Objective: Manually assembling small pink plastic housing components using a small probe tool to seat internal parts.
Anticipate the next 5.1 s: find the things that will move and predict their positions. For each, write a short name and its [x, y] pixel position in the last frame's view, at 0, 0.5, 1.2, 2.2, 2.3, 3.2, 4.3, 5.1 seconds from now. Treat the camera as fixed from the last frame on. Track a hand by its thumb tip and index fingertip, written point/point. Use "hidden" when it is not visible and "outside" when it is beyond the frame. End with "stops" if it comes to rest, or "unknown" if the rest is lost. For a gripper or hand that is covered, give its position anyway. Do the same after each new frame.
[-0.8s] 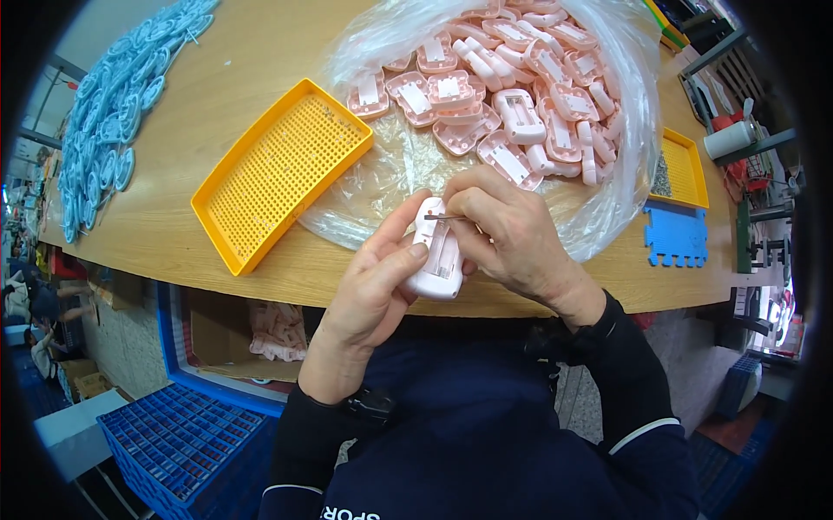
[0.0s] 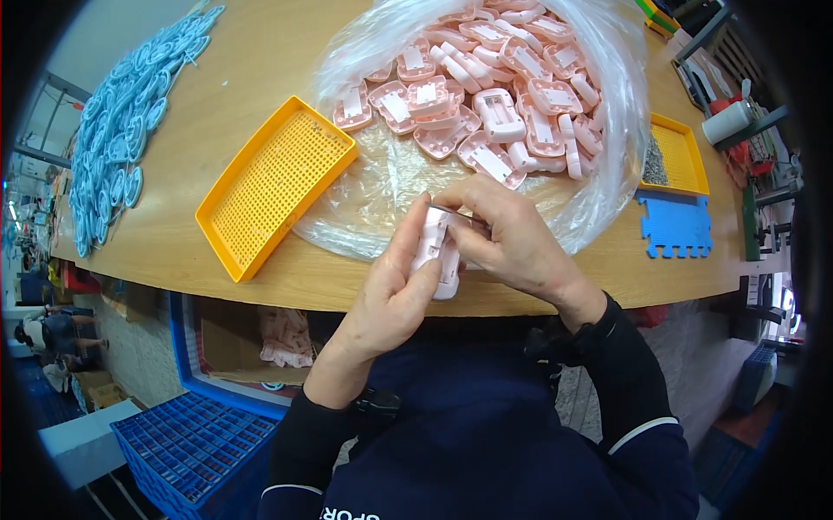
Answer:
pink plastic housing: [437, 253] [454, 221] [361, 305] hidden hidden hidden hidden hidden
left hand: [435, 260]/[419, 196] [447, 234]/[460, 221] [356, 302]/[374, 287] [347, 340]/[330, 324] [344, 345]/[328, 328] [368, 371]/[324, 329] [486, 243]/[476, 201] [358, 115]/[368, 102]
right hand: [457, 221]/[448, 202] [469, 224]/[457, 197] [435, 240]/[418, 215] [486, 363]/[460, 348] [496, 357]/[472, 342] [418, 288]/[385, 270] [429, 262]/[420, 257] [355, 311]/[332, 302]

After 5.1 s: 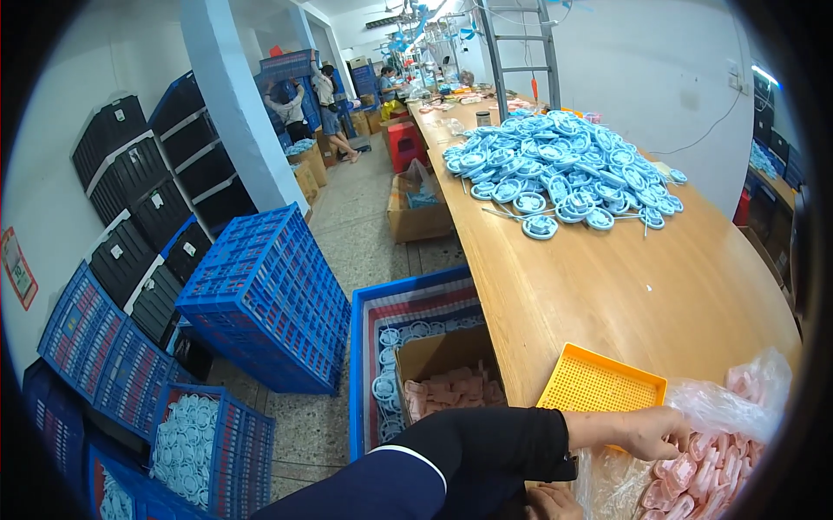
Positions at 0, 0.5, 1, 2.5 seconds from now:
left hand: [670, 454]/[678, 452] [664, 461]/[672, 456] [660, 464]/[668, 457] [657, 441]/[670, 433]

